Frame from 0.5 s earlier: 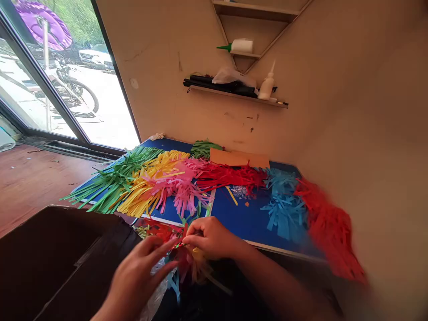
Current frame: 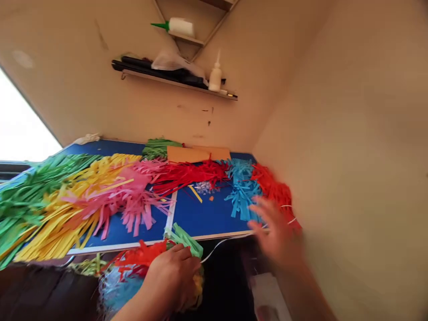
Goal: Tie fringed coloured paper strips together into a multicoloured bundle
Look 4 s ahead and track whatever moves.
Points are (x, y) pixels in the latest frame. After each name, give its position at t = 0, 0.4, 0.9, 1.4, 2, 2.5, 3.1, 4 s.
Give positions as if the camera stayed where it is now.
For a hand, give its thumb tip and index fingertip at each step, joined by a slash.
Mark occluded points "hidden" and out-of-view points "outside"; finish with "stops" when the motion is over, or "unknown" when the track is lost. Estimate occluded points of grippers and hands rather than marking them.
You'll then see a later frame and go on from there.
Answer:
multicoloured bundle of fringed paper strips on a string: (154, 266) (199, 266) (238, 254) (225, 254) (215, 261) (216, 252) (214, 225) (199, 235)
left hand: (195, 263)/(194, 271) (207, 253)/(210, 241) (211, 235)/(220, 235) (195, 215)/(193, 215) (188, 245)/(185, 250) (206, 222)/(202, 229) (216, 212)/(216, 217) (205, 266)/(209, 246)
right hand: (254, 223)/(250, 212) (231, 255)/(225, 259) (269, 241)/(270, 252) (260, 237)/(261, 247) (244, 241)/(244, 248) (238, 226)/(237, 228) (227, 212)/(226, 223) (217, 234)/(218, 246)

